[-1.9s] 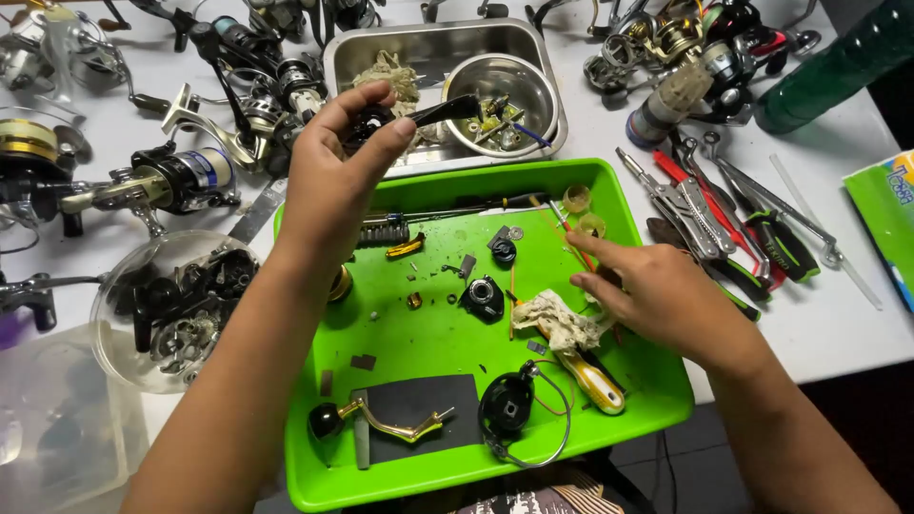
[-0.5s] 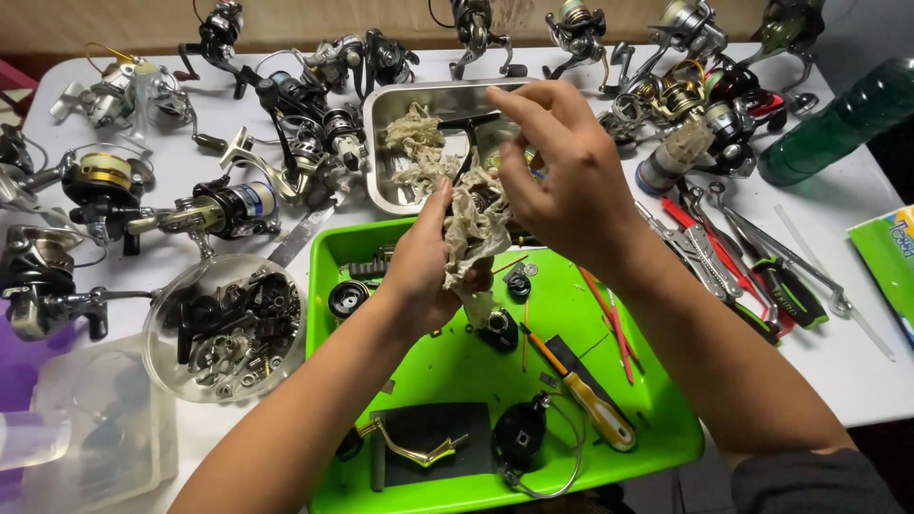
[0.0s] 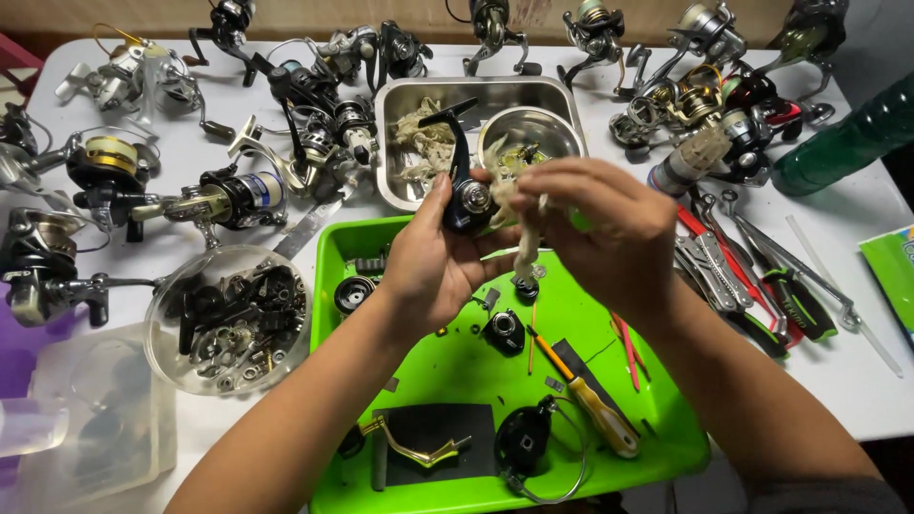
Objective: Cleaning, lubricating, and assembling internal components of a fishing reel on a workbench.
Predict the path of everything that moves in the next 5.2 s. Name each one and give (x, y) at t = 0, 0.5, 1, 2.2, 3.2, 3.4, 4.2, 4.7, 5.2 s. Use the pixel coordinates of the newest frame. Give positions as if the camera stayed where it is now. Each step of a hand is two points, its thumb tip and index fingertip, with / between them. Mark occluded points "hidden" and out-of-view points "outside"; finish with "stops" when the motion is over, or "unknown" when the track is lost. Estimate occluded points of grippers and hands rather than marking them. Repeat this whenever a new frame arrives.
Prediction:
black fishing reel body: (466, 197) (446, 153) (474, 153) (506, 210) (487, 209) (480, 200) (482, 192) (469, 173) (473, 192)
stained off-white rag: (523, 217) (463, 165) (472, 174) (508, 190) (498, 174) (504, 173) (512, 180) (564, 147) (496, 194)
left hand: (443, 178)/(486, 177) (438, 177)/(496, 173) (498, 190)/(532, 234) (499, 249)/(490, 266) (480, 208)/(471, 178) (481, 207)/(458, 168) (487, 211)/(464, 164) (473, 203)/(451, 169) (482, 218)/(465, 180)
right hand: (514, 204)/(524, 184) (456, 217)/(439, 186) (490, 196)/(483, 145) (500, 182)/(494, 201) (499, 173)/(477, 166) (498, 181)/(485, 163) (494, 180)/(497, 225) (558, 148)/(550, 127) (489, 219)/(477, 197)

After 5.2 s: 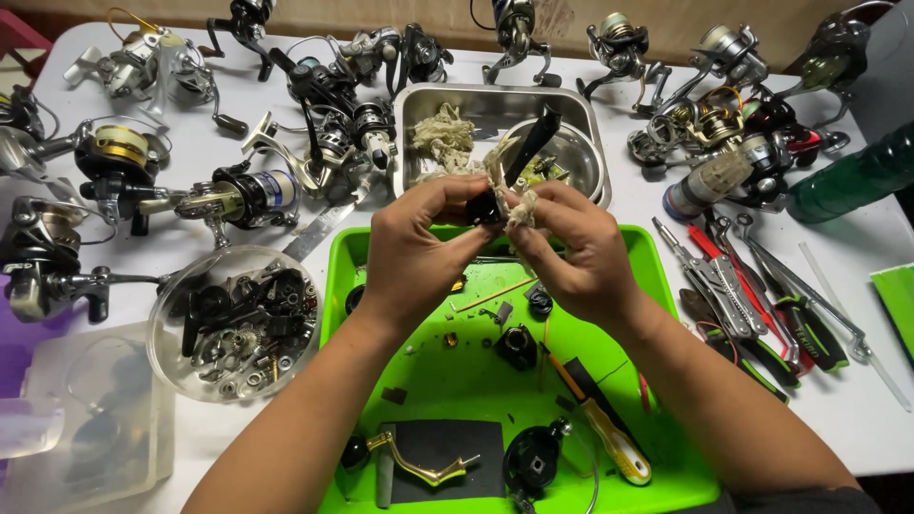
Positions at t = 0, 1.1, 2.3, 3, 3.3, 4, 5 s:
black fishing reel body: (496, 200) (512, 192) (517, 209) (548, 194) (539, 205) (612, 285) (610, 351)
stained off-white rag: (514, 203) (510, 244) (484, 233) (506, 205) (501, 205) (462, 238) (478, 226)
left hand: (504, 227)/(490, 187) (507, 224)/(483, 183) (504, 248)/(505, 195) (494, 220)/(498, 170) (496, 210)/(508, 177) (458, 193)/(466, 187) (422, 147)/(457, 106)
right hand: (510, 228)/(499, 205) (528, 198)/(504, 169) (530, 195)/(523, 192) (569, 164)/(541, 175) (556, 167)/(527, 179) (616, 262)/(608, 268) (479, 247)/(478, 210)

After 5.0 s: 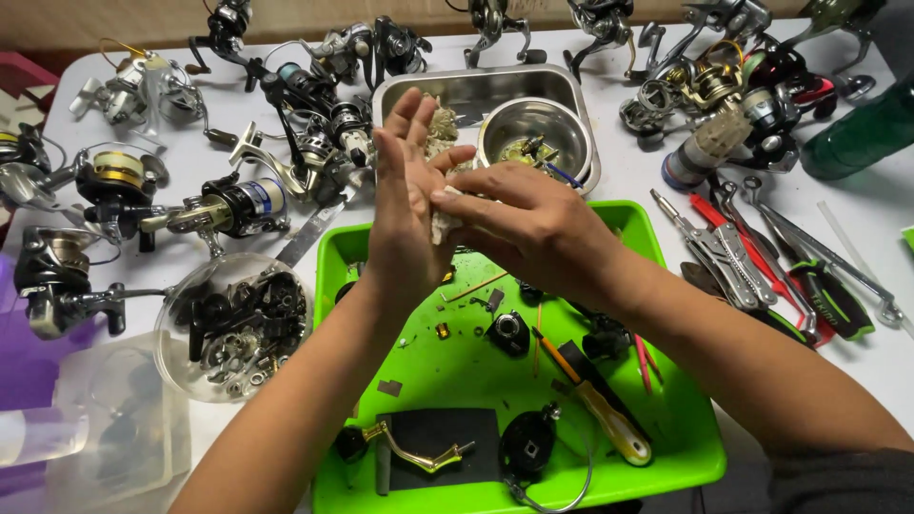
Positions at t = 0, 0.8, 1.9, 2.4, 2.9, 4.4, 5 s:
stained off-white rag: (444, 214) (463, 209) (466, 140) (464, 194) (447, 141) (522, 151) (441, 154)
left hand: (372, 141)/(420, 94) (444, 252)/(412, 107) (375, 180)/(357, 78) (366, 194)/(354, 58) (372, 105)/(394, 21) (456, 176)/(439, 63) (467, 196)/(499, 137)
right hand: (450, 235)/(439, 199) (464, 218)/(460, 204) (470, 159)/(462, 119) (442, 215)/(509, 198) (444, 141)/(436, 80) (533, 172)/(521, 148) (445, 172)/(444, 161)

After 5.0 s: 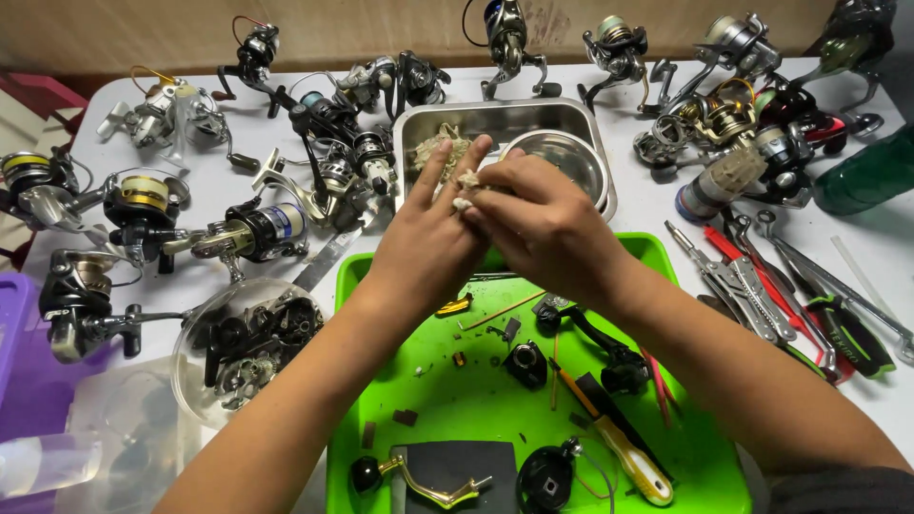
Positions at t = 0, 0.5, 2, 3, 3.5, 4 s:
stained off-white rag: (467, 190) (500, 148) (470, 147) (387, 197) (422, 152) (444, 156)
left hand: (487, 228)/(520, 173) (494, 233)/(505, 151) (465, 223)/(486, 172) (308, 102)/(378, 60) (386, 116)/(348, 59) (410, 223)/(404, 157)
right hand: (470, 207)/(469, 197) (509, 158)/(502, 147) (472, 165)/(474, 167) (412, 216)/(384, 213) (445, 140)/(433, 122) (559, 185)/(540, 143)

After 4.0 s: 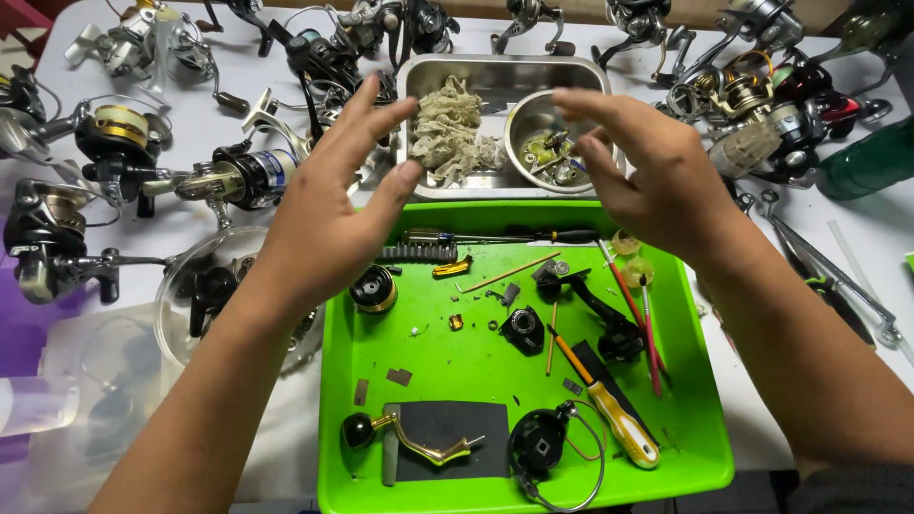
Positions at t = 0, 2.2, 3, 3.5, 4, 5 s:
black fishing reel body: (617, 334) (617, 334) (617, 334) (616, 305) (541, 239) (538, 242)
right hand: (575, 146)/(561, 96) (588, 219)/(590, 186) (591, 273)/(595, 256) (592, 269)/(609, 261) (530, 203)/(548, 217) (543, 203)/(543, 196)

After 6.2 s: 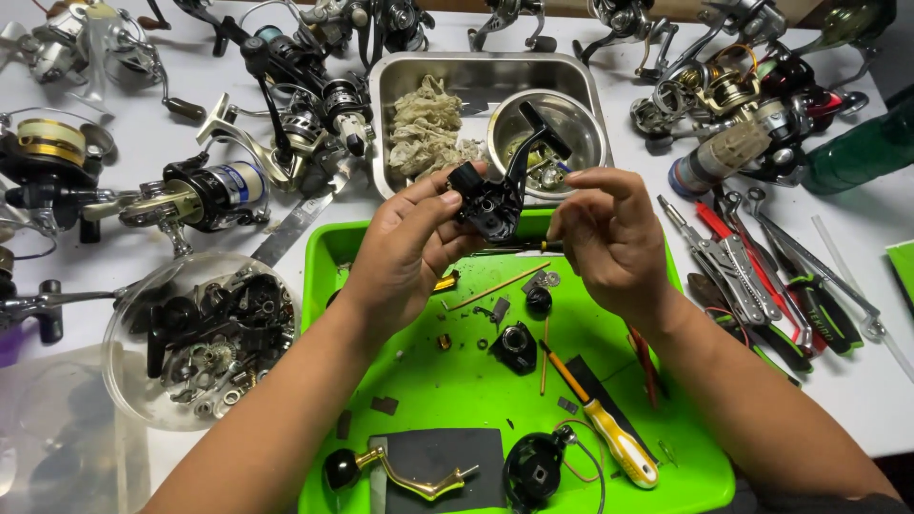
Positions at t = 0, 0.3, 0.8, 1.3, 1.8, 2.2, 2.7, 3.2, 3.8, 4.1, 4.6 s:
black fishing reel body: (493, 200) (498, 204) (510, 217) (502, 208) (493, 207) (487, 208) (478, 204) (501, 228) (482, 186) (474, 178) (474, 179)
left hand: (457, 199)/(483, 168) (460, 205)/(488, 174) (483, 217)/(501, 181) (494, 229)/(507, 184) (480, 217)/(495, 178) (472, 209)/(484, 169) (456, 201)/(476, 160) (462, 208)/(477, 167) (457, 200)/(455, 151) (452, 197)/(445, 154) (459, 205)/(442, 158)
right hand: (567, 214)/(571, 189) (574, 189)/(596, 142) (557, 220)/(554, 204) (515, 255)/(500, 233) (518, 252)/(489, 228) (522, 251)/(484, 224) (521, 240)/(477, 213) (555, 194)/(569, 142) (668, 128)/(657, 124) (613, 204)/(593, 161) (583, 159)/(578, 152)

